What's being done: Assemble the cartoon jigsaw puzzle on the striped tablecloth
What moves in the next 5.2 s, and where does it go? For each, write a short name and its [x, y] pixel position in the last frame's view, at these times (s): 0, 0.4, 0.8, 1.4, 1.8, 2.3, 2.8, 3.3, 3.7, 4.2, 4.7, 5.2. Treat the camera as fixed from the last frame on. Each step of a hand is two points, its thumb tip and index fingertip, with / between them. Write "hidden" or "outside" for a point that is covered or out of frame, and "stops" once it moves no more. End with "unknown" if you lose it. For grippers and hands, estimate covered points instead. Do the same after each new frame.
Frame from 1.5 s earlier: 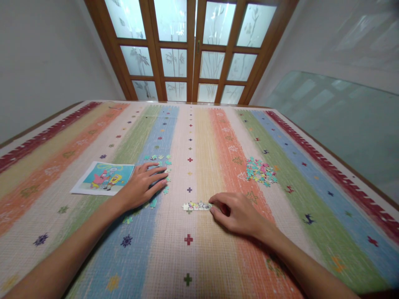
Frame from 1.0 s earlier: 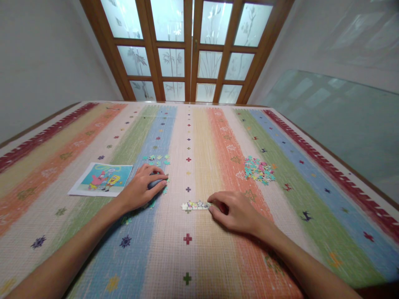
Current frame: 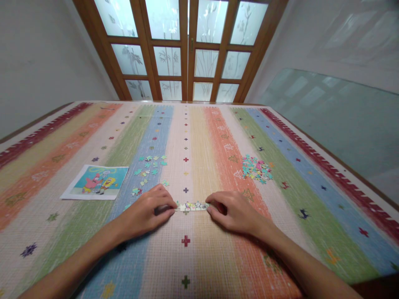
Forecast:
yellow-green jigsaw piece: [141, 207] [141, 207] [141, 207] [141, 207] [141, 207] [141, 207] [141, 207] [141, 207] [141, 207] [141, 207] [144, 204] [171, 203]
left hand: [173, 209]/[177, 212] [174, 209]/[178, 211] [173, 209]/[179, 209] [177, 211]/[183, 210] [177, 210]/[179, 210] [177, 211]/[180, 211] [177, 211]/[180, 210] [140, 176]/[151, 172] [123, 170]/[127, 170] [143, 212]/[135, 207] [139, 205]/[136, 210] [166, 206]/[163, 212]
right hand: [210, 209]/[207, 208] [211, 209]/[208, 208] [211, 208]/[207, 208] [211, 209]/[207, 208] [209, 211]/[206, 210] [206, 211]/[204, 210] [204, 210]/[202, 209] [207, 207]/[201, 201] [212, 201]/[204, 196] [212, 200]/[205, 196] [211, 200]/[205, 197] [207, 206]/[200, 203]

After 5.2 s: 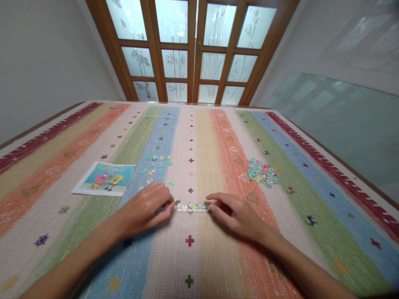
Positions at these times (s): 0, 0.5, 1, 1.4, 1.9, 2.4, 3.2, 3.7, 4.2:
yellow-green jigsaw piece: [177, 202] [194, 220] [212, 207] [212, 207] [212, 206] [212, 206] [211, 208] stops
left hand: [172, 204]/[169, 211] [192, 221]/[190, 230] [184, 210]/[181, 212] [183, 209]/[180, 212] [183, 210]/[180, 212] [183, 209]/[180, 212] [182, 209]/[178, 214] [178, 203]/[178, 204] [150, 181]/[148, 186]
right hand: [212, 207]/[204, 204] [203, 226]/[194, 225] [217, 212]/[215, 215] [218, 212]/[216, 215] [219, 210]/[214, 209] [219, 211]/[214, 212] [215, 212]/[211, 212] [215, 211]/[212, 212] [213, 204]/[215, 214]

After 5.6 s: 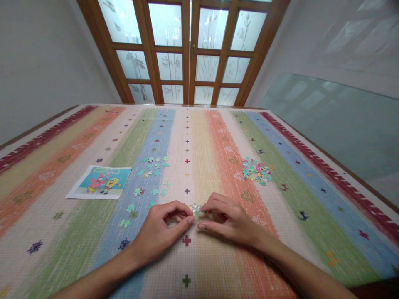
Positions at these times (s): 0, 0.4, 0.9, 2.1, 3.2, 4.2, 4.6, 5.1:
green patterned jigsaw piece: [196, 213] [199, 216] [210, 204] [213, 208] [212, 208] hidden hidden [216, 209]
left hand: [193, 218]/[193, 220] [196, 222]/[196, 225] [186, 217]/[192, 210] [176, 210]/[179, 211] [177, 210]/[179, 211] [162, 173]/[161, 164] stops
right hand: [200, 228]/[202, 217] [199, 227]/[201, 217] [212, 213]/[210, 204] [218, 212]/[219, 213] [218, 209]/[216, 213] [216, 205]/[217, 212] [219, 205]/[218, 212] [230, 196]/[230, 205]

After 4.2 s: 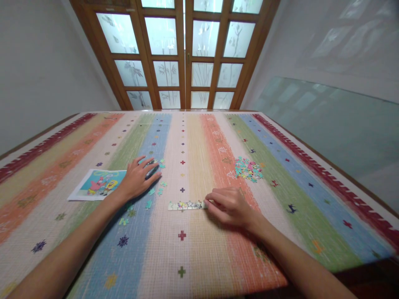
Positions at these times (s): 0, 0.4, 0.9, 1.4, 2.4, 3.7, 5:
turquoise jigsaw piece: hidden hidden hidden hidden [150, 163] [151, 161] [206, 199]
left hand: [159, 174]/[158, 166] [159, 173]/[158, 166] [159, 172]/[158, 167] [159, 171]/[159, 168] [157, 170]/[158, 169] [155, 163]/[155, 163] [192, 202]/[192, 202]
right hand: [208, 201]/[209, 207] [210, 200]/[210, 207] [220, 191]/[220, 199] [220, 191]/[220, 199] [217, 194]/[217, 201] [218, 191]/[217, 200] [208, 199]/[210, 204]

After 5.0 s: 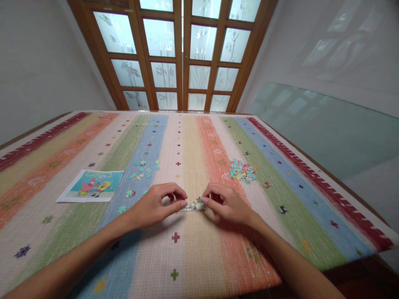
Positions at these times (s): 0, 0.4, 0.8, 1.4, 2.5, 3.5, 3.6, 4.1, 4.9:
turquoise jigsaw piece: [200, 200] [208, 205] [207, 204] [208, 203] [208, 203] [207, 204] [208, 205] stops
left hand: [186, 203]/[186, 204] [166, 211]/[170, 206] [164, 212]/[169, 206] [165, 212]/[169, 207] [164, 211]/[166, 208] [165, 211]/[166, 209] [164, 212]/[166, 209] [163, 212]/[165, 211] [164, 213]/[166, 213]
right hand: [203, 200]/[204, 205] [213, 204]/[214, 209] [214, 204]/[215, 208] [212, 206]/[210, 205] [211, 206]/[209, 204] [211, 208]/[212, 209] [212, 210]/[212, 209] [213, 213]/[210, 210] [213, 213]/[212, 211]

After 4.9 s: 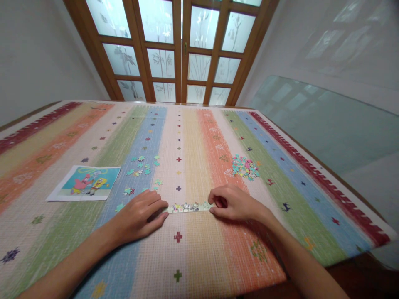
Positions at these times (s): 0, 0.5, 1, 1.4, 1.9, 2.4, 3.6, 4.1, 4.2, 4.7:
left hand: [165, 212]/[168, 211] [165, 212]/[167, 212] [166, 212]/[169, 212] [166, 212]/[169, 211] [166, 211]/[170, 210] [182, 229]/[193, 216] [187, 234]/[196, 213] stops
right hand: [216, 210]/[214, 209] [216, 210]/[215, 209] [213, 210]/[212, 209] [214, 209]/[213, 209] [204, 209]/[201, 208] [201, 211]/[195, 213] [200, 211]/[195, 207] stops

